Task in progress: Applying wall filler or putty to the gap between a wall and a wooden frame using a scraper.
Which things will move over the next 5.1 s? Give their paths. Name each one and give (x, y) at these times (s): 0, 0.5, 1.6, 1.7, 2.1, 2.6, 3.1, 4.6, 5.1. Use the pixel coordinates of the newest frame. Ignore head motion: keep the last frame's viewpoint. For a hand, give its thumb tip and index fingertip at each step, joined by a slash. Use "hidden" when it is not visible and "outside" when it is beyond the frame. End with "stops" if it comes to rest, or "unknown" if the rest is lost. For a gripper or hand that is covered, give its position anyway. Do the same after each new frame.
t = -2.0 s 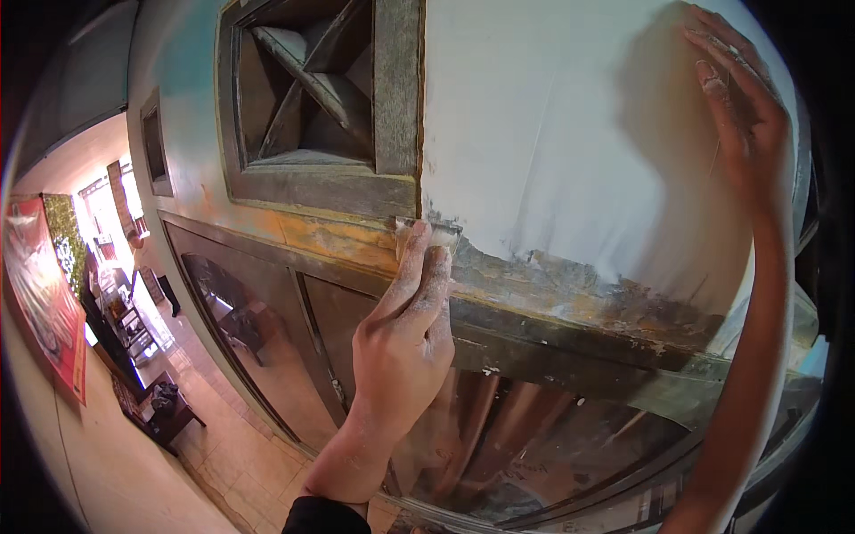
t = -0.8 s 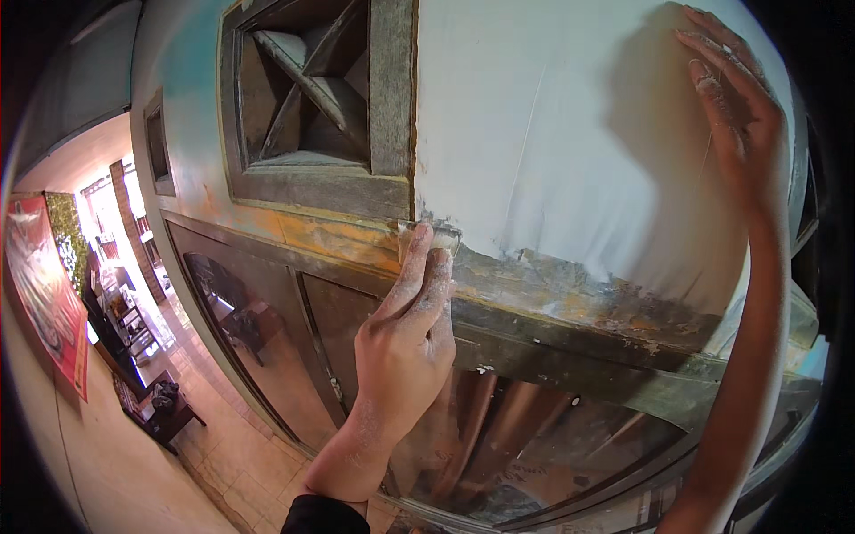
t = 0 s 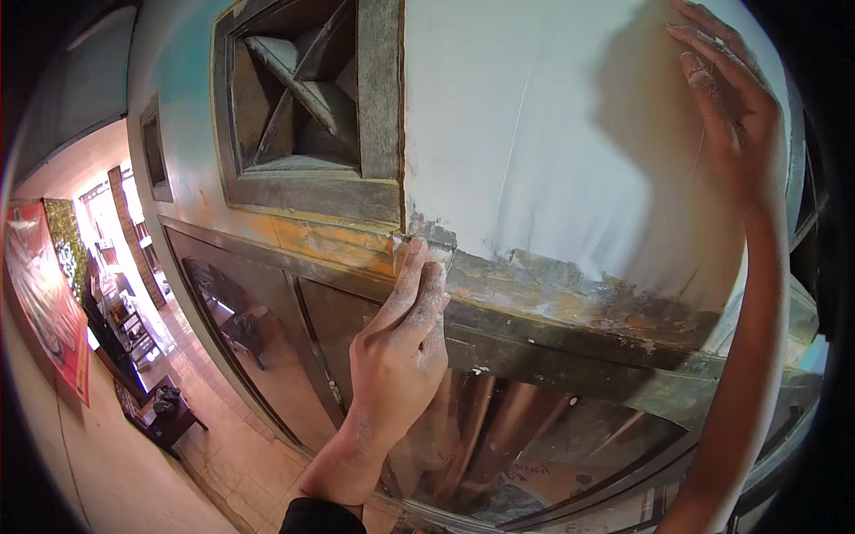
metal putty scraper: (422, 262) (426, 262) (433, 260) (434, 261) (435, 268) (436, 264) (437, 269) (442, 275) (445, 273)
left hand: (427, 305)/(438, 265) (431, 308)/(445, 269) (428, 305)/(446, 269) (429, 304)/(447, 268) (432, 308)/(449, 273) (434, 307)/(451, 270) (437, 312)/(454, 274) (444, 317)/(461, 280) (443, 314)/(461, 276)

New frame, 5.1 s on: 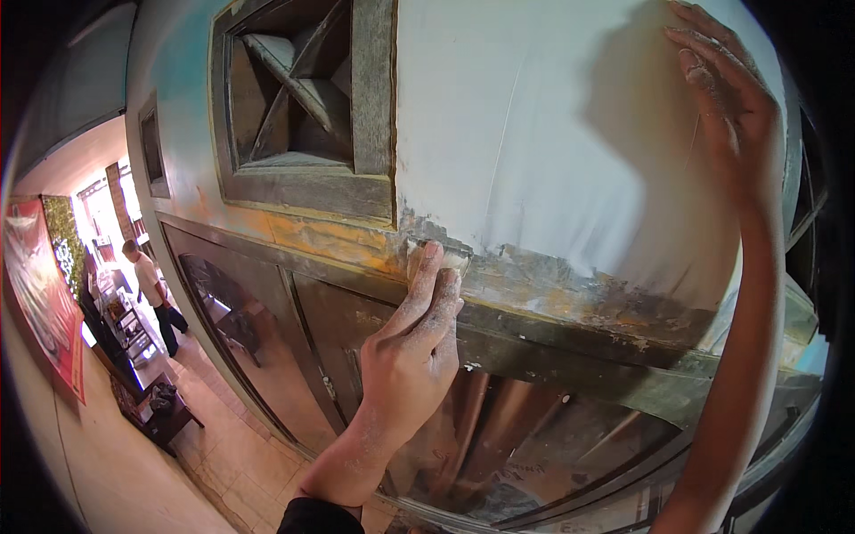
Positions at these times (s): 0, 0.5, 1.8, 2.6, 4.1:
metal putty scraper: (437, 268) (438, 269) (441, 269) (450, 272) (592, 328)
left hand: (435, 310)/(452, 272) (436, 310)/(456, 272) (448, 311)/(462, 275) (456, 312)/(470, 277) (587, 365)/(603, 346)

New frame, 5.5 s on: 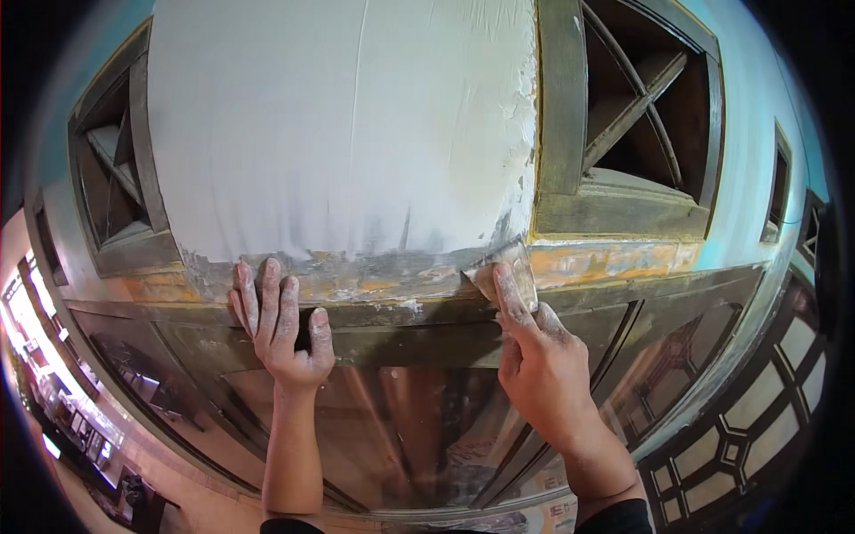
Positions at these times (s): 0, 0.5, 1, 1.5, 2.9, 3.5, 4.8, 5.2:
right hand: (517, 341)/(499, 277) (505, 335)/(494, 295) (506, 333)/(500, 306) (505, 328)/(497, 294) (513, 323)/(502, 286) (513, 330)/(501, 305) (504, 338)/(492, 311) (510, 333)/(490, 277)

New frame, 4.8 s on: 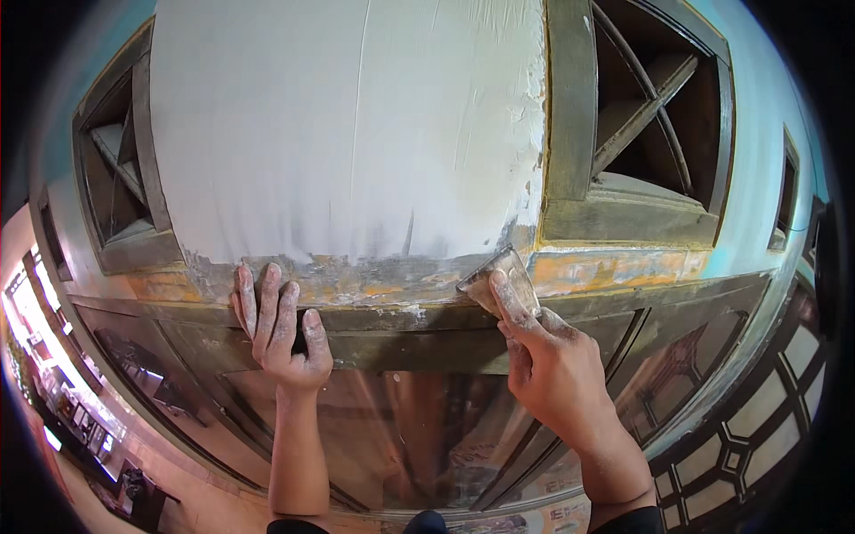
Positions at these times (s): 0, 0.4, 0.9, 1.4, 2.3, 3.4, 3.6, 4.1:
metal putty scraper: (504, 287) (502, 281) (501, 282) (500, 283) (490, 287) (482, 287) stops
right hand: (507, 343)/(495, 316) (513, 339)/(495, 282) (498, 337)/(487, 308) (504, 340)/(490, 310) (494, 347)/(482, 321) (491, 349)/(476, 322) (489, 347)/(474, 319) (483, 348)/(469, 315)

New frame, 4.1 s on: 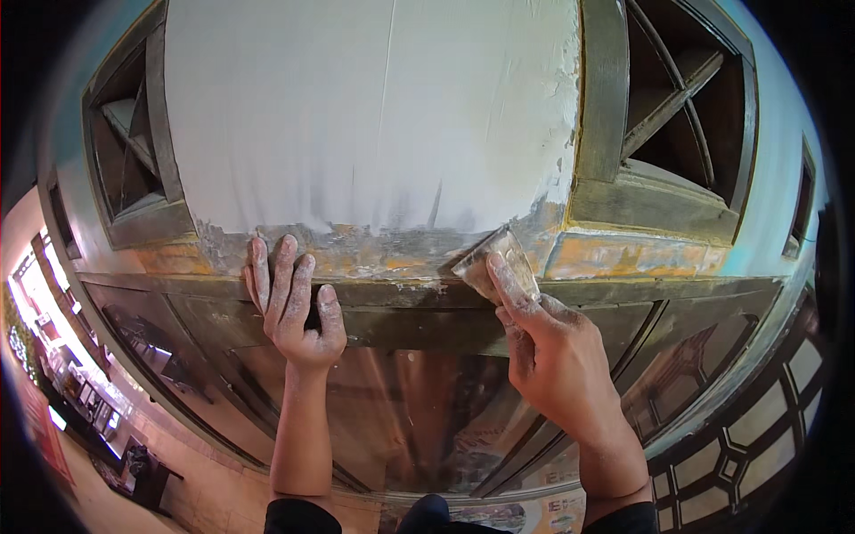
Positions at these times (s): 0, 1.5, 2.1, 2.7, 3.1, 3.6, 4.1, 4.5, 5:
left hand: (318, 286)/(305, 253) (319, 288)/(308, 257) (323, 302)/(312, 266) (253, 269)/(254, 250) (234, 231)/(229, 237) (282, 245)/(232, 180) (298, 233)/(242, 162) unknown
right hand: (504, 330)/(491, 295) (494, 332)/(485, 303) (505, 344)/(491, 273) (512, 336)/(500, 262) (501, 324)/(500, 255) (504, 322)/(506, 260) (503, 323)/(503, 253) stops

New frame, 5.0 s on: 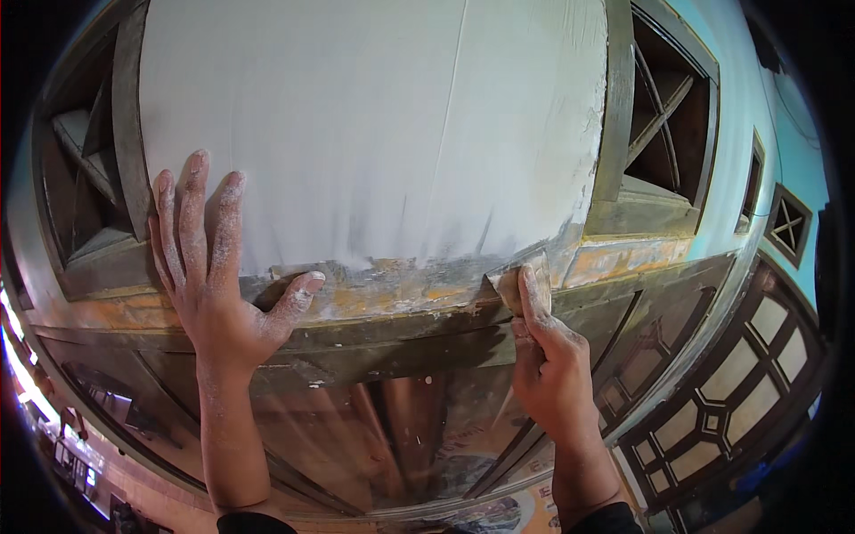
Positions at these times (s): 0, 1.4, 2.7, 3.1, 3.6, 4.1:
metal putty scraper: (524, 287) (525, 284) (506, 294) (500, 289) (492, 284) (480, 293)
right hand: (515, 332)/(515, 270) (518, 327)/(513, 274) (505, 337)/(497, 281) (500, 338)/(489, 283) (491, 341)/(481, 283) (487, 347)/(471, 291)

